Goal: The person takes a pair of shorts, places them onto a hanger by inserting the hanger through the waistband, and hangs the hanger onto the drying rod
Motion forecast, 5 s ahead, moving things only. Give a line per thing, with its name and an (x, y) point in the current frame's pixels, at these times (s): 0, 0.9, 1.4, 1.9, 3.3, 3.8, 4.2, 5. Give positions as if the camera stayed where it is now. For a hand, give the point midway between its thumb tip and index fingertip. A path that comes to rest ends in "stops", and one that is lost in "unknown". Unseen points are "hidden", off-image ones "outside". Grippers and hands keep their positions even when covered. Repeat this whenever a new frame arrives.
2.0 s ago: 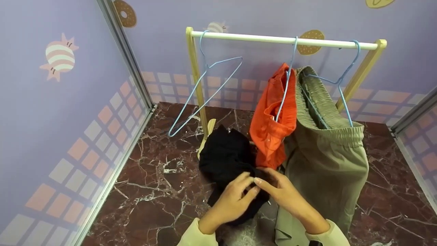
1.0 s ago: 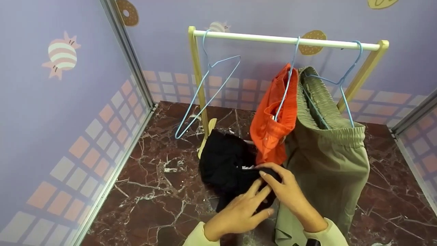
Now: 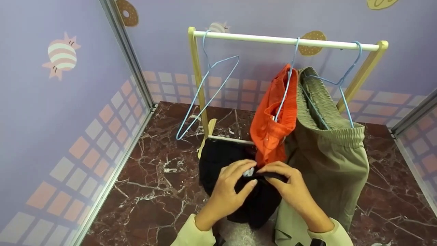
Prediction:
black shorts: (240, 183) (241, 186) (243, 188) (247, 188) (254, 187) (256, 186) (254, 187) (249, 191)
left hand: (253, 170) (256, 175) (252, 176) (242, 170) (223, 164) (219, 159) (223, 160) (225, 158)
right hand: (260, 171) (261, 174) (264, 173) (273, 171) (289, 163) (294, 161) (288, 165) (272, 179)

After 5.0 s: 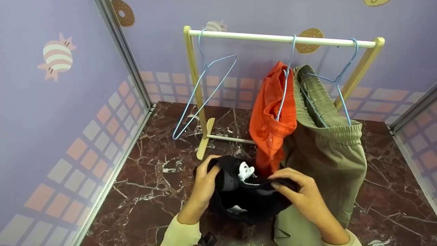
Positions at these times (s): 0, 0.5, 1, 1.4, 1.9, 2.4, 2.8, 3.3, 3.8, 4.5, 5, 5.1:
black shorts: (247, 190) (251, 191) (250, 192) (249, 191) (249, 192) (248, 190) (245, 192) (244, 192) (243, 192) (239, 196) stops
left hand: (223, 158) (227, 162) (226, 171) (224, 171) (222, 169) (222, 169) (224, 169) (226, 163) (225, 167) (221, 170) stops
right hand: (270, 178) (282, 169) (276, 173) (273, 172) (277, 168) (272, 170) (264, 173) (260, 171) (253, 168) (233, 155) (216, 148) (214, 146)

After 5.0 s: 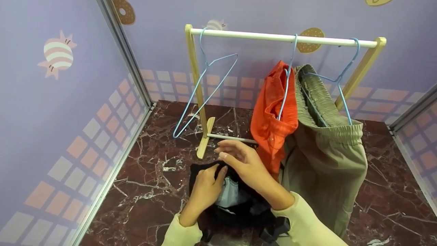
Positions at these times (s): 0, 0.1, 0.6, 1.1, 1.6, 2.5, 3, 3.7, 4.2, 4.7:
black shorts: (238, 196) (237, 196) (236, 197) (235, 198) (233, 199) (228, 202) (227, 203) (228, 203) (230, 202) (232, 202)
blue wire hanger: (206, 82) (206, 82) (206, 82) (206, 82) (206, 82) (206, 82) (201, 85) (202, 90) (206, 91) (209, 89)
right hand: (217, 146) (215, 145) (207, 140) (201, 135) (184, 134) (168, 133) (166, 130) (183, 126) (189, 124) (205, 123)

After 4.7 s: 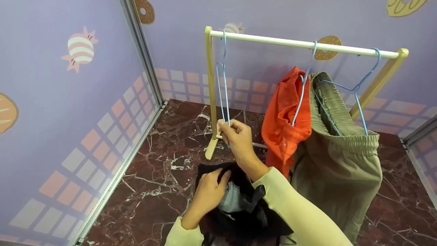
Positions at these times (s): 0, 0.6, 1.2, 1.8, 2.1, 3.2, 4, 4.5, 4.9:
blue wire hanger: (223, 91) (234, 88) (227, 88) (229, 87) (230, 85) (238, 86) (243, 96) (245, 101) (250, 105)
right hand: (219, 124) (236, 121) (236, 115) (233, 111) (235, 111) (242, 120) (249, 131) (252, 137) (256, 143)

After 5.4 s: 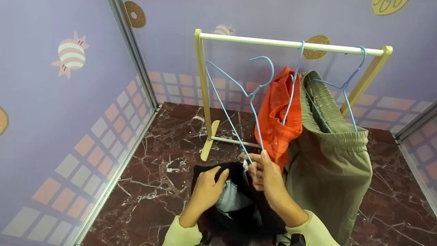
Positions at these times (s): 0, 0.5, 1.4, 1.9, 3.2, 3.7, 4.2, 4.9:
blue wire hanger: (241, 111) (249, 117) (256, 130) (258, 138) (273, 164) (279, 179) (289, 191) (278, 201)
left hand: (225, 168) (225, 167) (225, 164) (223, 163) (222, 158) (221, 159) (220, 157) (218, 155)
right hand: (251, 151) (259, 158) (271, 170) (278, 178) (298, 205) (310, 214) (323, 223) unknown

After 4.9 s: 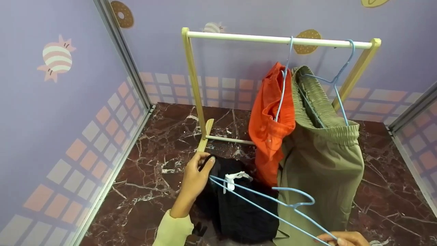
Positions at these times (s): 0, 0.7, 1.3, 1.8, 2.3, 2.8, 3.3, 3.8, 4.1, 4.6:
blue wire hanger: (273, 198) (263, 208) (258, 206) (256, 203) (249, 201) (243, 200) (248, 197) (247, 193) (243, 191) (237, 191)
left hand: (211, 155) (217, 158) (215, 158) (213, 161) (221, 163) (225, 164) (224, 167) (234, 173) (238, 178) (236, 183)

